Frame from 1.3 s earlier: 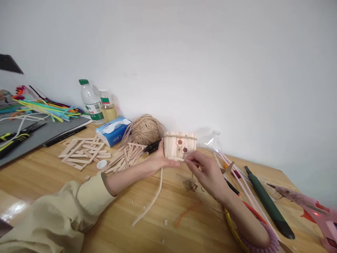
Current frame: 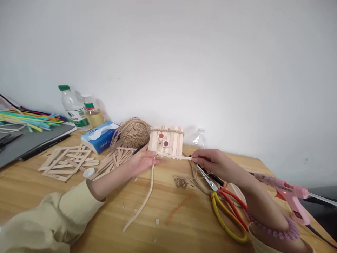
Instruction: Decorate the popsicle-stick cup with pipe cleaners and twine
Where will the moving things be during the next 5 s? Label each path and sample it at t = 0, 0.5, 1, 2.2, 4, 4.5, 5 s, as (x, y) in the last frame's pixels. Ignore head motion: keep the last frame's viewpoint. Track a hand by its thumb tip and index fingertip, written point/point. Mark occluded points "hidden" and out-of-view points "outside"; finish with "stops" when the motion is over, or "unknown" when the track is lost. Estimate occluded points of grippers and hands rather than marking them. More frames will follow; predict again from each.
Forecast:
popsicle-stick cup with flower decorations: (166, 142) (164, 137) (164, 139) (173, 192) hidden (187, 189) (177, 186)
cream pipe cleaner: (182, 158) (182, 152) (170, 158) (142, 209) hidden (161, 202) (183, 212)
red and silver pipe cleaners: hidden hidden hidden hidden (308, 184) outside hidden
left hand: (158, 155)/(162, 138) (151, 149)/(160, 136) (143, 148)/(159, 134) (154, 176)/(175, 164) unknown
right hand: (193, 158)/(195, 167) (196, 152)/(197, 162) (185, 157)/(185, 165) (182, 174)/(182, 176) outside unknown

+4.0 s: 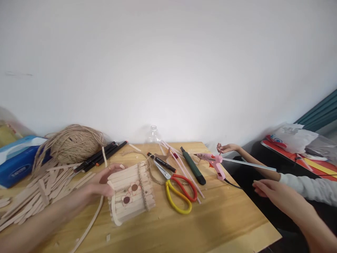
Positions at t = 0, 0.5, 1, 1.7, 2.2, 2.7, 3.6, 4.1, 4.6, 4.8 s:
popsicle-stick cup with flower decorations: hidden (135, 187) (125, 188) (111, 189) (111, 189) (111, 189) (111, 189) (111, 189) (106, 192) (104, 194)
cream pipe cleaner: hidden (111, 212) (141, 213) (177, 215) stops
red and silver pipe cleaners: (220, 151) (255, 139) (328, 113) (130, 149) (125, 176) (121, 208) (124, 236) (118, 219) (122, 205) (122, 200)

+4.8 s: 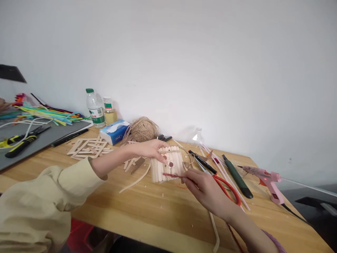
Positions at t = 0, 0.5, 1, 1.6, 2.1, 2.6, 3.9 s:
red and silver pipe cleaners: (175, 176) (173, 170) (172, 165) (170, 165) (168, 166) (169, 170) (172, 174)
left hand: (168, 166)/(173, 160) (166, 161)/(172, 152) (167, 163)/(170, 165) (160, 164)/(164, 165) (156, 167)/(161, 160) (154, 168)/(159, 168) (152, 173)/(155, 176)
right hand: (184, 177)/(184, 187) (181, 171)/(183, 182) (178, 164)/(180, 176) (177, 162)/(177, 172) (174, 166)/(176, 177) (177, 170)/(174, 172) (183, 171)/(189, 177)

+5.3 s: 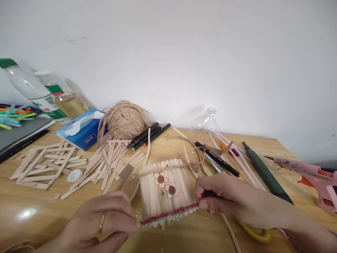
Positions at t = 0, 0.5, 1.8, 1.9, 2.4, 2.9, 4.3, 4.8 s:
popsicle-stick cup with flower decorations: (166, 192) (166, 192) (162, 188) (161, 185) (161, 179) (163, 178) (165, 167) (166, 165)
red and silver pipe cleaners: (174, 214) (174, 214) (170, 207) (171, 204) (171, 198) (168, 198) (167, 189) (169, 187)
left hand: (125, 227)/(142, 233) (127, 224)/(143, 231) (143, 216)/(135, 213) (143, 214)/(134, 205) (141, 201)/(135, 189) (134, 183)/(135, 182) (163, 202)/(145, 154) (160, 172)/(144, 145)
right hand: (199, 202)/(204, 210) (198, 202)/(203, 214) (190, 194)/(196, 201) (189, 194)/(194, 198) (186, 197)/(190, 179) (180, 208)/(177, 153) (167, 196)/(179, 153) (168, 197)/(174, 148)

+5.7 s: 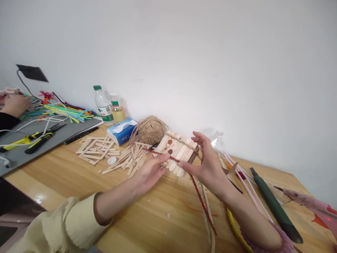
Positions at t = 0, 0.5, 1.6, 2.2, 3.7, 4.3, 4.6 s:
popsicle-stick cup with flower decorations: (176, 153) (173, 147) (171, 168) (186, 211) (181, 185) (174, 161) (172, 153)
red and silver pipe cleaners: (178, 162) (173, 162) (142, 170) (162, 209) (173, 188) (169, 169) (170, 165)
left hand: (171, 155)/(172, 148) (167, 146)/(166, 135) (148, 149)/(163, 142) (158, 251)/(188, 161) (181, 208)/(177, 158) unknown
right hand: (180, 161)/(194, 133) (177, 161)/(193, 137) (190, 179)/(193, 189) (188, 176)/(187, 170) (174, 172)/(172, 178) (185, 166)/(183, 170) (182, 166)/(179, 169)

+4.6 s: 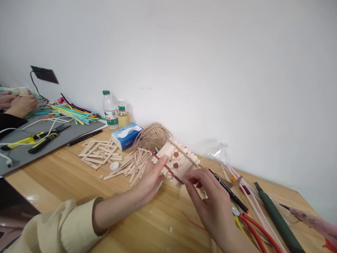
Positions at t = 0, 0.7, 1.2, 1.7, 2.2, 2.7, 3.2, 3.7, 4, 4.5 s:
popsicle-stick cup with flower decorations: (177, 162) (177, 160) (174, 157) (173, 157) (169, 157) (168, 155) (169, 156) (170, 157) (171, 158) (175, 171)
red and silver pipe cleaners: (175, 176) (172, 169) (173, 171) (181, 168) (193, 166) (178, 176) (176, 175) (176, 176) (177, 177) (179, 191)
left hand: (166, 155)/(168, 150) (166, 157)/(164, 146) (163, 153)/(167, 149) (164, 153)/(166, 149) (162, 151)/(168, 150) (164, 153)/(167, 150) (163, 153)/(164, 149) (162, 153)/(167, 151) (163, 157)/(166, 153) (164, 170)/(164, 165)
right hand: (188, 178)/(185, 181) (180, 174)/(177, 176) (184, 178)/(180, 178) (188, 179)/(184, 180) (195, 173)/(186, 166) (183, 179)/(179, 185) (183, 179)/(184, 188) (182, 180)/(183, 188) (182, 180)/(182, 187) (186, 193)/(187, 201)

